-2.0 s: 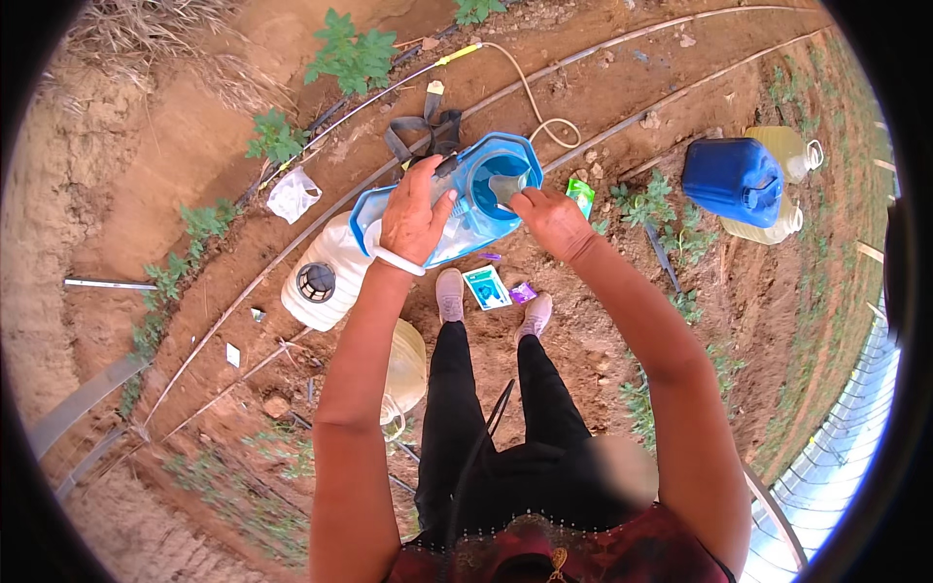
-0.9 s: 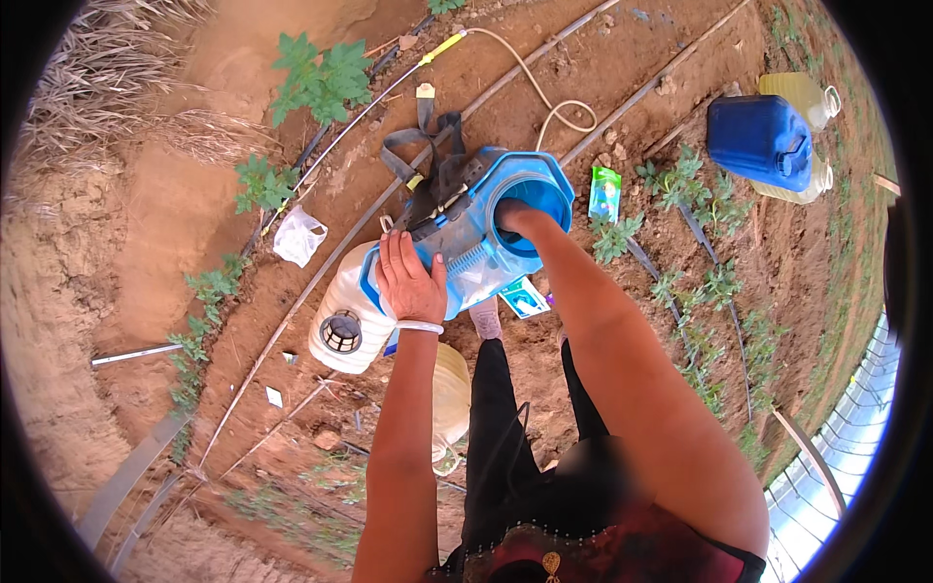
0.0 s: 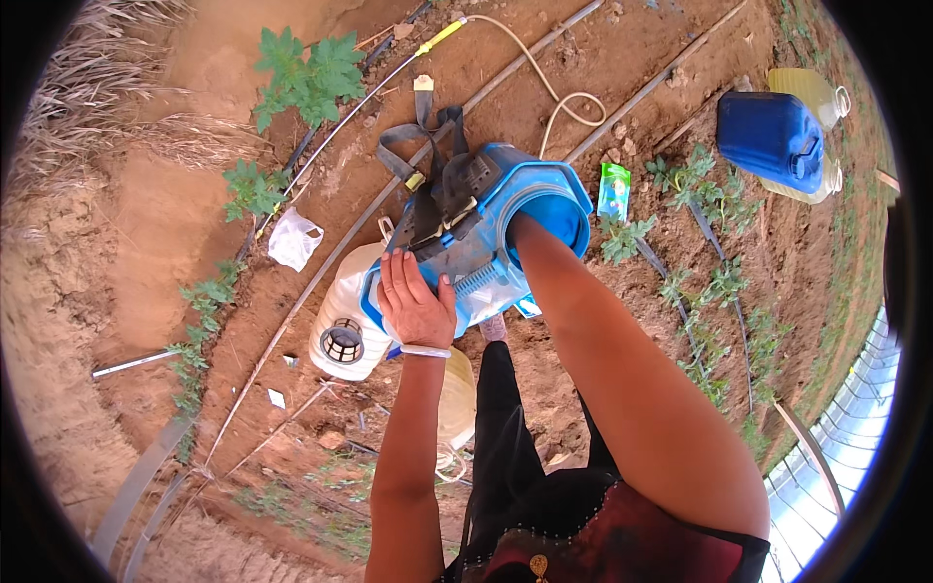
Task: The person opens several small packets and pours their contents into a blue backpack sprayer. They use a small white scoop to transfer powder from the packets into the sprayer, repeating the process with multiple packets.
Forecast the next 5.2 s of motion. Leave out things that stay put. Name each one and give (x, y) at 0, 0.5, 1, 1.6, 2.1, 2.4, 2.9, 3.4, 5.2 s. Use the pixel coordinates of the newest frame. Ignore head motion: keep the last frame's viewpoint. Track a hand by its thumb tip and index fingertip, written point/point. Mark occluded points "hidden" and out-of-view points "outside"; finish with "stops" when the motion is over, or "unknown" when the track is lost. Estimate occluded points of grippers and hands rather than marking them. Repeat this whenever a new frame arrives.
white packet with green leaf print: hidden hidden (518, 232) (531, 252) (525, 231) (528, 240) (512, 209) (615, 285) (571, 270)
teal and white packet: (528, 308) (528, 308) (528, 308) (528, 308) (528, 308) (528, 308) (528, 308) (528, 308) (608, 355)
right hand: (483, 182)/(489, 170) (488, 187)/(494, 170) (501, 206)/(507, 184) (488, 207)/(493, 182) (494, 202)/(493, 196) (505, 209)/(511, 204) (534, 238)/(536, 222) (633, 312)/(642, 299) (621, 372)/(630, 375)

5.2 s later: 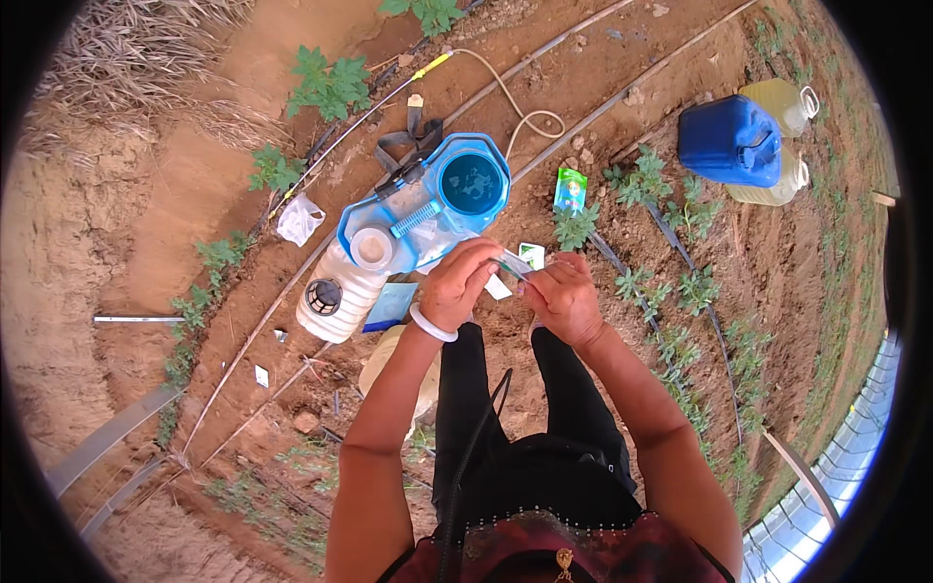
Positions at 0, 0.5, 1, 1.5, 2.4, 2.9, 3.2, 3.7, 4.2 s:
teal and white packet: (513, 265) (533, 267) (538, 298) (531, 296) (469, 366) (427, 421) (353, 438) (338, 419) (342, 417)
left hand: (492, 270)/(488, 252) (506, 260)/(511, 259) (527, 278)/(522, 279) (527, 295)/(521, 295) (489, 347)/(484, 342) (429, 409)/(430, 403) (362, 437)/(363, 430) (358, 424)/(358, 419) (365, 424)/(364, 421)
right hand: (528, 284)/(536, 287) (533, 286)/(543, 282) (534, 274)/(542, 268) (537, 281)/(546, 286) (482, 343)/(478, 337) (420, 377)/(423, 370) (338, 375)/(342, 371) (343, 345)/(345, 340) (342, 343)/(336, 335)

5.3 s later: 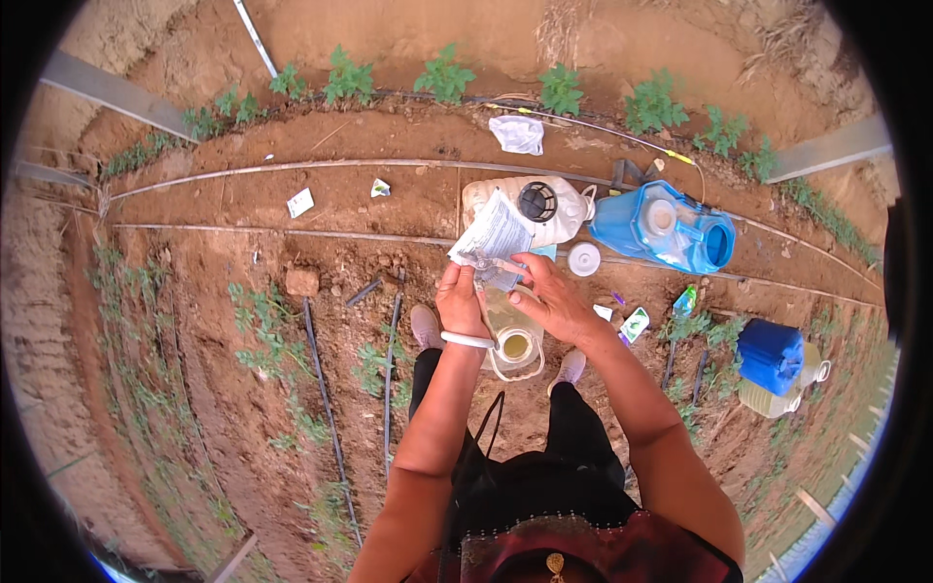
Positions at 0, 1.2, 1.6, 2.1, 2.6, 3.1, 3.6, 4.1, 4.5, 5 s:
teal and white packet: (493, 233) (789, 355) (791, 353) (782, 362) (767, 413) (789, 422) (789, 421) (793, 389) (785, 408) (764, 415)
metal pruning shears: (493, 268) (852, 420) (851, 416) (850, 437) (837, 484) (848, 455) (840, 435) (848, 406) (812, 378) (806, 455)
left hand: (468, 259)/(474, 248) (797, 329)/(797, 317) (800, 325)/(798, 316) (797, 330)/(794, 320) (790, 352)/(787, 345) (798, 410)/(796, 399) (797, 422)/(801, 419) (781, 414)/(783, 409) (766, 423)/(768, 419) (755, 429)/(762, 420)
right hand: (509, 301)/(521, 266) (805, 384)/(817, 360) (803, 382)/(815, 361) (807, 393)/(816, 377) (805, 415)/(815, 412) (810, 406)/(808, 393) (806, 388)/(801, 371) (815, 357)/(813, 351) (774, 362)/(778, 357) (755, 421)/(765, 407)

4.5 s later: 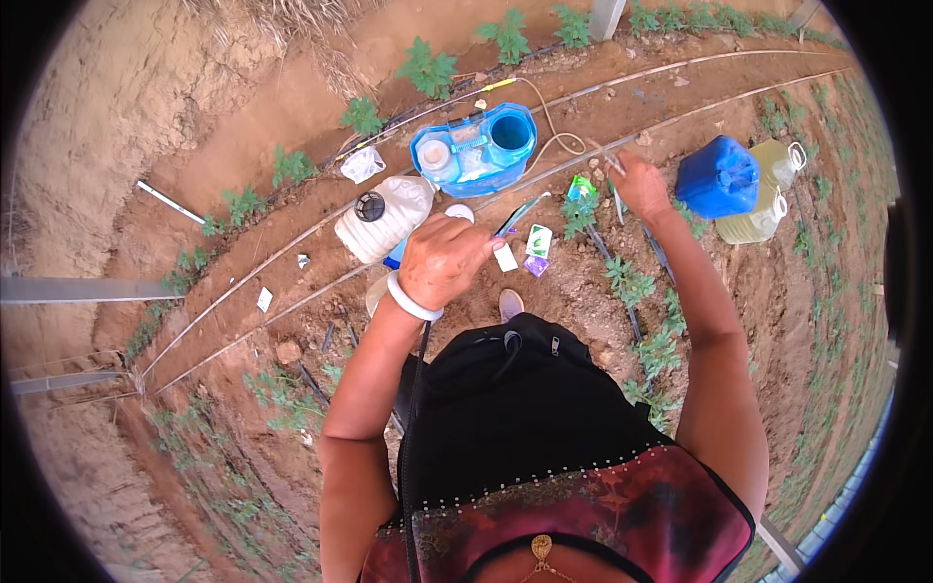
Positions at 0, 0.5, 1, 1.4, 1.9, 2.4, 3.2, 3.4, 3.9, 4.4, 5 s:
teal and white packet: (520, 216) (530, 239) (512, 270) (501, 288) (526, 240) (562, 236) (532, 186) (524, 181) (527, 170) (525, 167) (517, 143)
metal pruning shears: (608, 157) (587, 236) (564, 295) (559, 310) (529, 276) (586, 250) (551, 149) (543, 145) (540, 131) (538, 133) (519, 161)
left hand: (497, 246)/(489, 241) (488, 259)/(487, 245) (470, 287)/(479, 258) (464, 308)/(476, 301) (496, 265)/(496, 263) (554, 221)/(539, 215) (517, 173)/(543, 181) (511, 167)/(535, 174) (508, 147)/(539, 159) (507, 143)/(529, 152) (523, 167)/(512, 148)
right hand: (606, 181)/(616, 173) (556, 251)/(559, 230) (554, 286)/(551, 270) (546, 297)/(545, 288) (533, 280)/(520, 249) (597, 247)/(592, 230) (541, 159)/(545, 158) (534, 154)/(539, 151) (530, 141)/(535, 144) (530, 141)/(535, 142) (533, 157)/(528, 141)

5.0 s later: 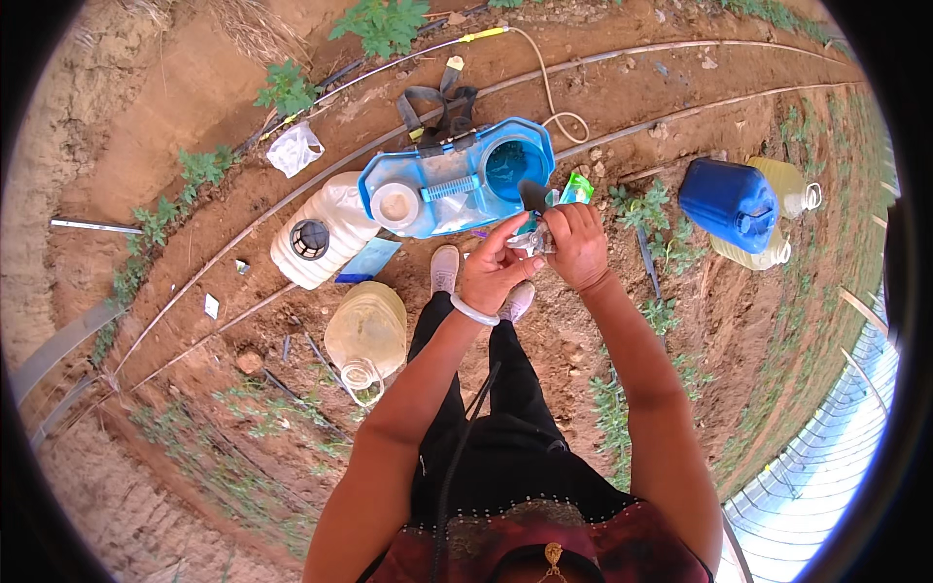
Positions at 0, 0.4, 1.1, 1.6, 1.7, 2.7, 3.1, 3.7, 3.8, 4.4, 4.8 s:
teal and white packet: (532, 211) (539, 195) (519, 182) (522, 170) (524, 168) (499, 181) (501, 178) hidden hidden hidden hidden
metal pruning shears: (531, 242) (533, 232) (524, 216) (518, 198) (520, 196) (398, 211) (402, 215) (392, 221) (394, 223) stops
left hand: (538, 263)/(522, 219) (557, 241)/(551, 210) (546, 218)/(537, 196) (548, 188)/(542, 187) (544, 184)/(538, 184) (399, 183)/(404, 202) (400, 181)/(404, 199) (385, 186)/(392, 197) (386, 190)/(392, 198) (387, 199)/(393, 209) (392, 199)/(396, 207)
right hand: (551, 234)/(549, 214) (553, 224)/(557, 206) (534, 211)/(547, 188) (532, 201)/(552, 184) (534, 201)/(553, 184) (517, 219)/(518, 204) (510, 198)/(510, 178) (496, 166)/(498, 167) (492, 164)/(495, 164) (486, 162)/(490, 160) (493, 156)/(498, 152)

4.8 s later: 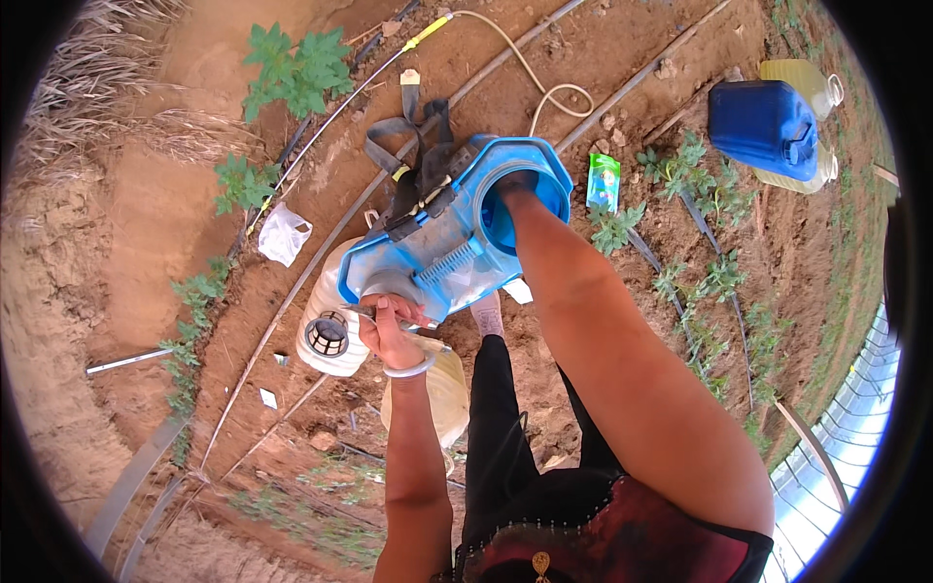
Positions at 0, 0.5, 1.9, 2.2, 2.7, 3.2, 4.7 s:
blue backpack sprayer: (452, 236) (448, 235) (452, 233) (449, 235) (447, 229) (446, 234) (439, 218)
teal and white packet: hidden (496, 207) (555, 247) (550, 239) (533, 244) (571, 268) (527, 229)
metal pruning shears: (401, 329) (409, 319) (400, 298) (397, 300) (398, 304) (425, 343) (608, 344)
small white sachet: (519, 291) (519, 291) (519, 291) (519, 291) (519, 291) (519, 291) (552, 300)
left hand: (380, 299)/(390, 304) (389, 282)/(394, 289) (397, 270)/(404, 284) (397, 272)/(402, 286) (396, 271)/(402, 285) (404, 303)/(400, 307) (527, 308)/(521, 306)
right hand: (490, 170)/(494, 161) (508, 223)/(512, 219) (563, 208)/(577, 204) (547, 197)/(557, 201) (546, 200)/(559, 199) (598, 263)/(605, 259) (597, 365)/(596, 358)

